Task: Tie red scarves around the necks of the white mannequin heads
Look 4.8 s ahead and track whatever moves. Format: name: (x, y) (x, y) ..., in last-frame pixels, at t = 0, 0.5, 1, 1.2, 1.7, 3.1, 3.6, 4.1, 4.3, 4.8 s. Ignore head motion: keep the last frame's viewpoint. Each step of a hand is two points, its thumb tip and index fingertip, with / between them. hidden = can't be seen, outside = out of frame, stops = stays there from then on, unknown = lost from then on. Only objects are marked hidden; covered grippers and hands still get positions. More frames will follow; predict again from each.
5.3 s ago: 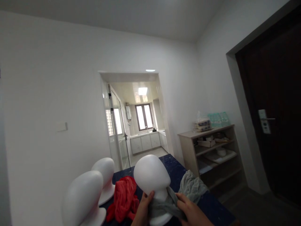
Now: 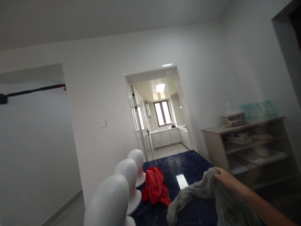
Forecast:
gray scarf: (209, 191) (202, 192) (181, 196) (174, 180) (156, 187) (146, 188) stops
right hand: (214, 175)/(209, 173) (202, 160)/(197, 155) (175, 154)/(172, 151) (170, 155)/(167, 154) (206, 179)/(206, 176) (184, 193)/(177, 186) unknown

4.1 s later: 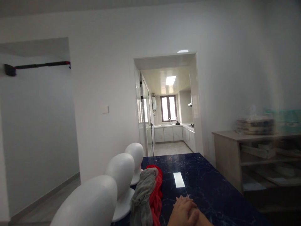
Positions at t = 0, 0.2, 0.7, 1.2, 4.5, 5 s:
white mannequin head: (88, 204) (88, 204) (88, 204) (88, 204) hidden (184, 190)
left hand: (197, 214)/(199, 208) (197, 214)/(199, 208) (196, 214)/(199, 208) (172, 195)/(174, 187) unknown
right hand: (175, 216)/(172, 206) (176, 217)/(169, 207) (180, 220)/(171, 207) outside/(172, 205) unknown

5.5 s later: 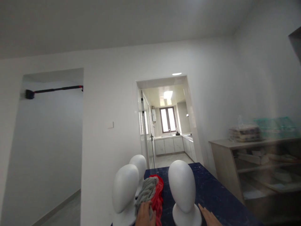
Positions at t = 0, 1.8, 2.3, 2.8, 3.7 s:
gray scarf: (146, 195) hidden outside outside outside

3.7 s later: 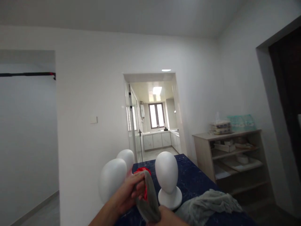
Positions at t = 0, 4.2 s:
gray scarf: (198, 207) (169, 206)
left hand: (145, 173)/(139, 188) (162, 209)/(166, 199)
right hand: (151, 219)/(153, 221) (180, 197)/(176, 193)

